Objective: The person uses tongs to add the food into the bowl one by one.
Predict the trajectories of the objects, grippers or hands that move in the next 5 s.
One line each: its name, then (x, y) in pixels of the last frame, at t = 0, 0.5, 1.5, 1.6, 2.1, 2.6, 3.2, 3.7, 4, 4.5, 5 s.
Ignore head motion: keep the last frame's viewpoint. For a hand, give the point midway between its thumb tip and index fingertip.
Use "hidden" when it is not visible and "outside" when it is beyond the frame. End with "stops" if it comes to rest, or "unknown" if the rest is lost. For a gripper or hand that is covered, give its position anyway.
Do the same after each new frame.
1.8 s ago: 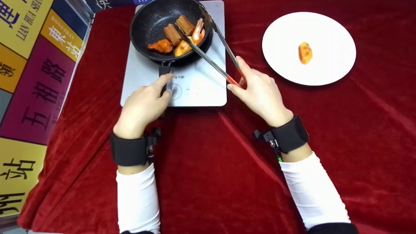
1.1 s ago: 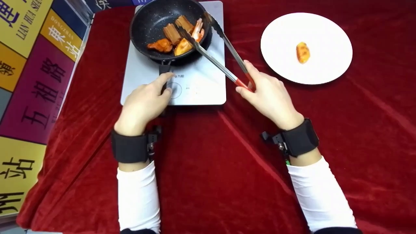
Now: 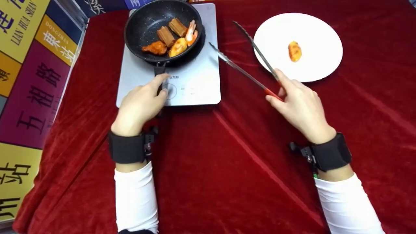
metal tongs with red handles: (252, 64) (282, 65) (303, 72) (305, 72) (310, 74) (310, 75) (309, 72) stops
golden chicken wing piece: (295, 51) (295, 51) (295, 51) (295, 51) (295, 51) (296, 50) (298, 47) (298, 45) (299, 43) (298, 42) (298, 39)
right hand: (274, 81) (300, 84) (320, 86) (321, 86) (325, 88) (323, 89) (322, 89) (323, 89) (323, 87) (321, 87) (320, 90)

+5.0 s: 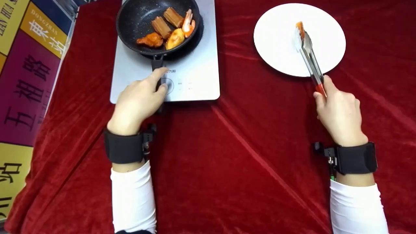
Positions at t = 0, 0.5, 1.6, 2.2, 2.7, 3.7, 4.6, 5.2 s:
metal tongs with red handles: (313, 64) (310, 61) (270, 35) (224, 32) (187, 33) (163, 39) (164, 46) (188, 43)
golden chicken wing piece: (301, 31) (296, 26) outside outside (161, 0) (134, 9) (142, 28) (142, 28)
right hand: (323, 85) (319, 82) (284, 56) (241, 53) (209, 55) (188, 54) (185, 58) (211, 56)

